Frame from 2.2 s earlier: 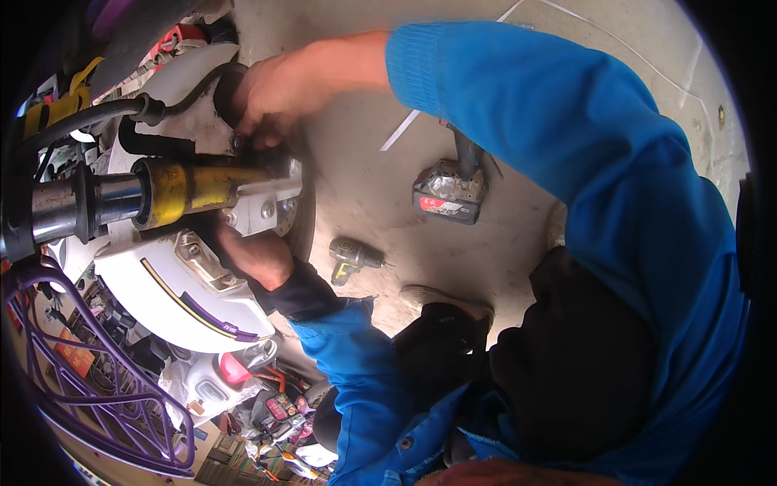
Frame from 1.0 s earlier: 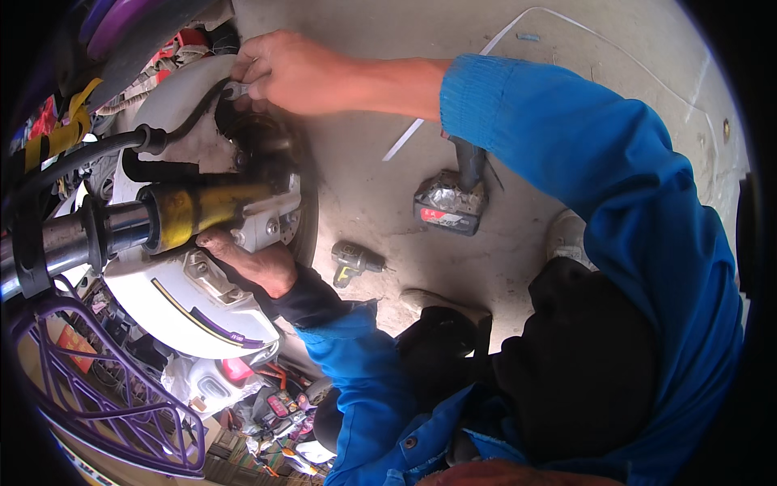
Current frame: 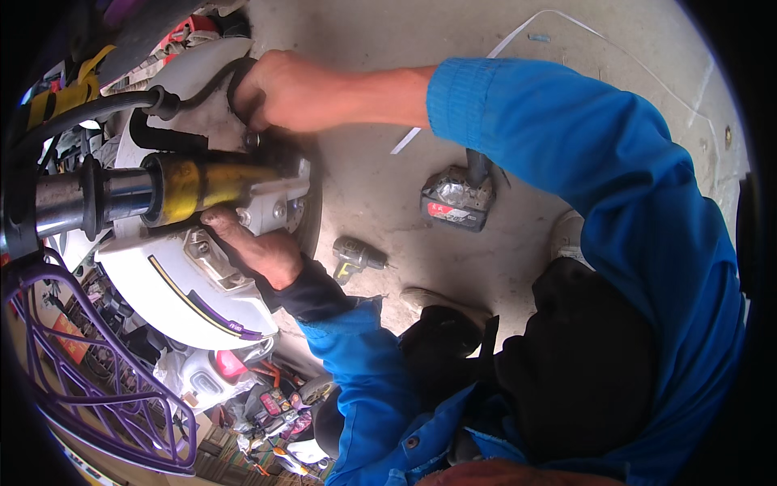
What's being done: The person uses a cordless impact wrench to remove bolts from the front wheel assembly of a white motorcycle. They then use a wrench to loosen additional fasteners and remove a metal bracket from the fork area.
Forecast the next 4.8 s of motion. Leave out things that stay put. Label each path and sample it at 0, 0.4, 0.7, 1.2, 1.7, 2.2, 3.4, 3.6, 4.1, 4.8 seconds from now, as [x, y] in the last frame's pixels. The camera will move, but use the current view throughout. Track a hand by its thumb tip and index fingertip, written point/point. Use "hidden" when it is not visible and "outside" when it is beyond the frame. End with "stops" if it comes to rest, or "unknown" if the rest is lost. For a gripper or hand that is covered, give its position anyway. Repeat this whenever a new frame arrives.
small silver wrench: [251, 131] [251, 134] [255, 134] [286, 120] [284, 116] stops
left hand: [205, 217]/[204, 185] [205, 219]/[202, 184] [207, 215]/[209, 182] [213, 213]/[220, 184] [235, 211]/[211, 203] [225, 215]/[213, 198] [213, 219]/[227, 186] stops
right hand: [257, 125]/[242, 118] [268, 129]/[254, 121] [272, 122]/[259, 118] [245, 120]/[261, 125] [237, 129]/[246, 124] stops

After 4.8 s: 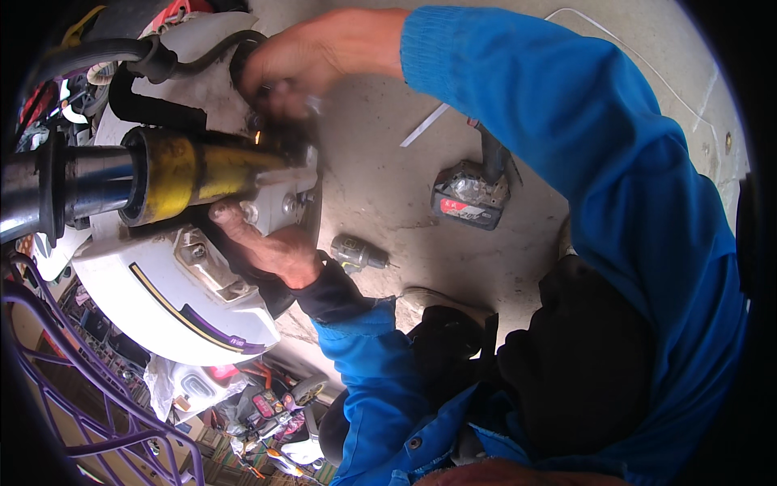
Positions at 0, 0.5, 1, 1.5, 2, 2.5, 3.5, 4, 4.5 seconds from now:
small silver wrench: [293, 96] [293, 99] [298, 96] [292, 102] [317, 93] [283, 78] hidden hidden hidden
left hand: [208, 215]/[220, 177] [207, 217]/[219, 177] [208, 216]/[216, 176] [209, 215]/[218, 175] [207, 212]/[215, 173] [214, 210]/[212, 176] [205, 213]/[202, 173] stops
right hand: [234, 109]/[248, 104] [234, 111]/[249, 104] [236, 111]/[249, 104] [233, 110]/[245, 107] [249, 109]/[264, 108] [296, 95]/[307, 79] [270, 109]/[255, 94] [263, 108]/[254, 94] [287, 100]/[270, 97]

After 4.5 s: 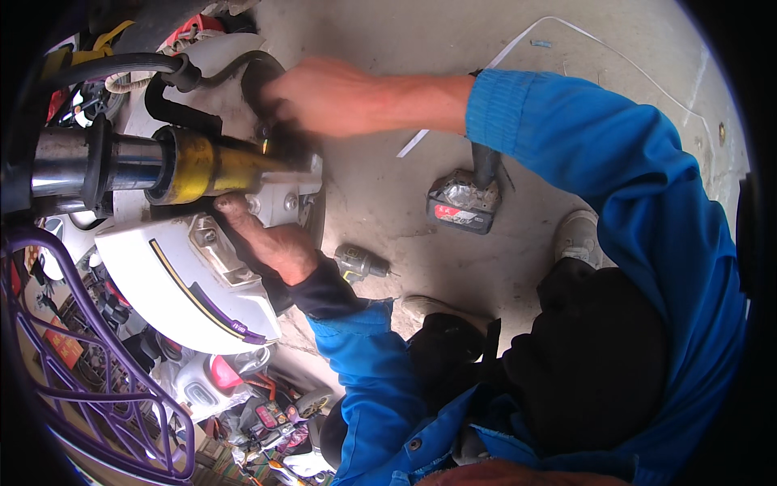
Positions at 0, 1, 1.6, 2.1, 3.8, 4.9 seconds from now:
blue-grey cordless impact wrench: [484, 162] [484, 162] [484, 162] [484, 162] [477, 155] [500, 177]
left hand: [218, 206]/[219, 175] [222, 204]/[222, 176] [224, 207]/[219, 179] [219, 210]/[210, 182] [214, 190]/[208, 162] [209, 183]/[226, 142]
right hand: [294, 111]/[279, 108] [268, 107]/[255, 104] [265, 114]/[261, 111] [273, 109]/[255, 103] [485, 161]/[455, 158] [471, 163]/[458, 148]

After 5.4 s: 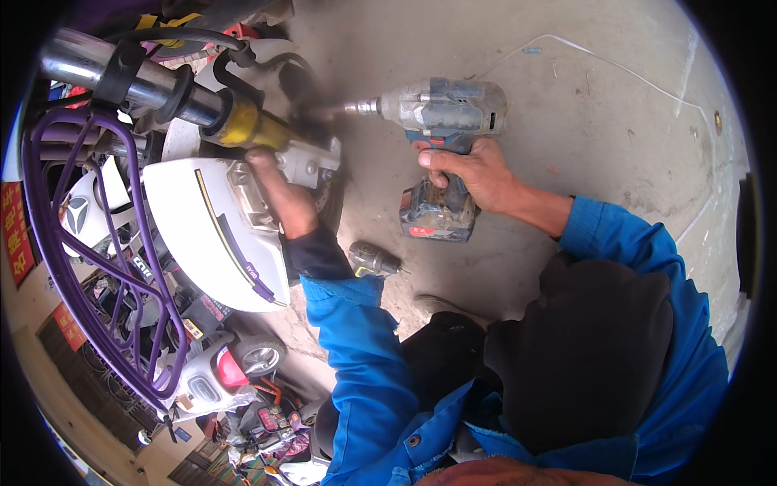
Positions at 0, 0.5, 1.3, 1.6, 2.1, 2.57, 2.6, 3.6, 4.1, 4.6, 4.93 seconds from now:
blue-grey cordless impact wrench: [447, 148] [440, 152] [439, 139] [438, 139] [433, 136] [435, 125] [433, 127] [439, 120] [472, 144] [507, 153] [509, 148]
left hand: [245, 153]/[255, 127] [246, 157]/[257, 132] [246, 158]/[256, 136] [245, 159]/[254, 135] [243, 159]/[256, 136] [247, 159]/[254, 137] [246, 158]/[254, 137] [247, 152]/[260, 133] [248, 154]/[261, 127] [252, 160]/[263, 135] [252, 163]/[269, 144]
right hand: [424, 161]/[418, 150] [415, 160]/[407, 154] [412, 158]/[417, 159] [414, 160]/[415, 159] [412, 156]/[423, 157] [414, 146]/[414, 143] [413, 146]/[414, 144] [418, 147]/[415, 131] [448, 152]/[443, 142] [511, 163]/[516, 159] [335, 102]/[326, 94]

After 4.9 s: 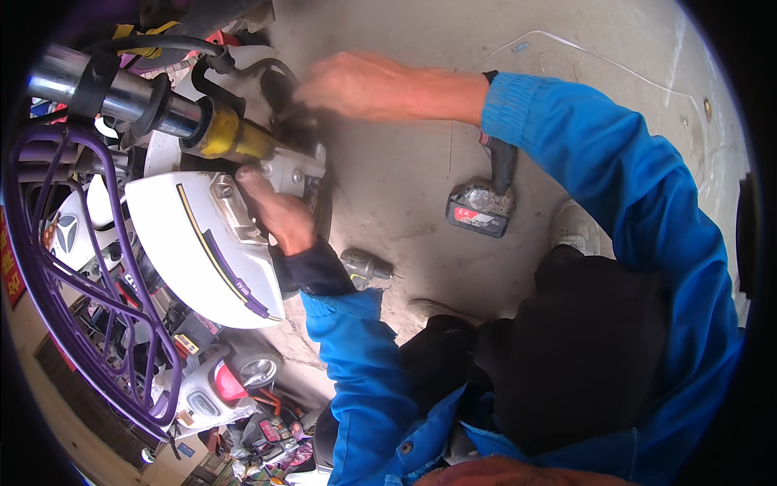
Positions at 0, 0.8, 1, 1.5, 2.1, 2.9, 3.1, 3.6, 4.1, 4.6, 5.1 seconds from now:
small silver wrench: hidden hidden [293, 84] [380, 179] [421, 196] [422, 199] [421, 200] [416, 199] [419, 193] [422, 187] [424, 181]
left hand: [237, 174]/[254, 153] [242, 192]/[264, 171] [277, 223]/[273, 190] [255, 282]/[250, 242] [271, 246]/[253, 205] [265, 240]/[244, 212] [264, 246]/[243, 212] [255, 254]/[237, 223] [248, 251]/[233, 219] [242, 261]/[233, 241] [247, 248]/[223, 202]
right hand: [321, 107]/[311, 100] [296, 101]/[286, 94] [301, 98]/[301, 94] [397, 183]/[400, 179] [445, 198]/[434, 193] [451, 209]/[436, 203] [449, 212]/[437, 206] [436, 215]/[428, 207] [436, 204]/[427, 195] [444, 206]/[435, 195] [447, 196]/[440, 189]

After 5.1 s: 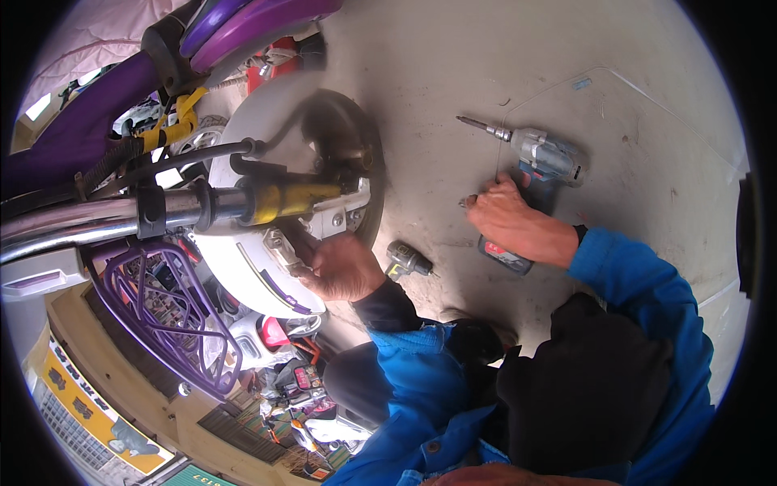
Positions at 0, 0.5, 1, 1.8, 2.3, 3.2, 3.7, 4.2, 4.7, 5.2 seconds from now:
small silver wrench: [466, 203] [472, 205] [474, 205] [463, 204] [468, 223] stops
silver metal bracket: [336, 214] [336, 214] [336, 214] [336, 214] [336, 214] [325, 218] [314, 238] [314, 236] [312, 237] [310, 247]
left hand: [293, 276]/[275, 229] [323, 198]/[287, 178] [325, 187]/[309, 172] [333, 240]/[319, 223] [355, 223]/[348, 210] [342, 227]/[334, 215] [349, 222]/[346, 214] [345, 222]/[346, 216] [334, 230]/[328, 214] [303, 255]/[287, 208]
right hand: [486, 219]/[482, 209] [497, 212]/[493, 203] [498, 208]/[496, 199] [495, 206]/[483, 198] [375, 190]/[364, 162] [339, 170]/[323, 150] [318, 209]/[289, 197] [315, 211]/[292, 195] [311, 213]/[295, 192] [314, 219]/[302, 193]

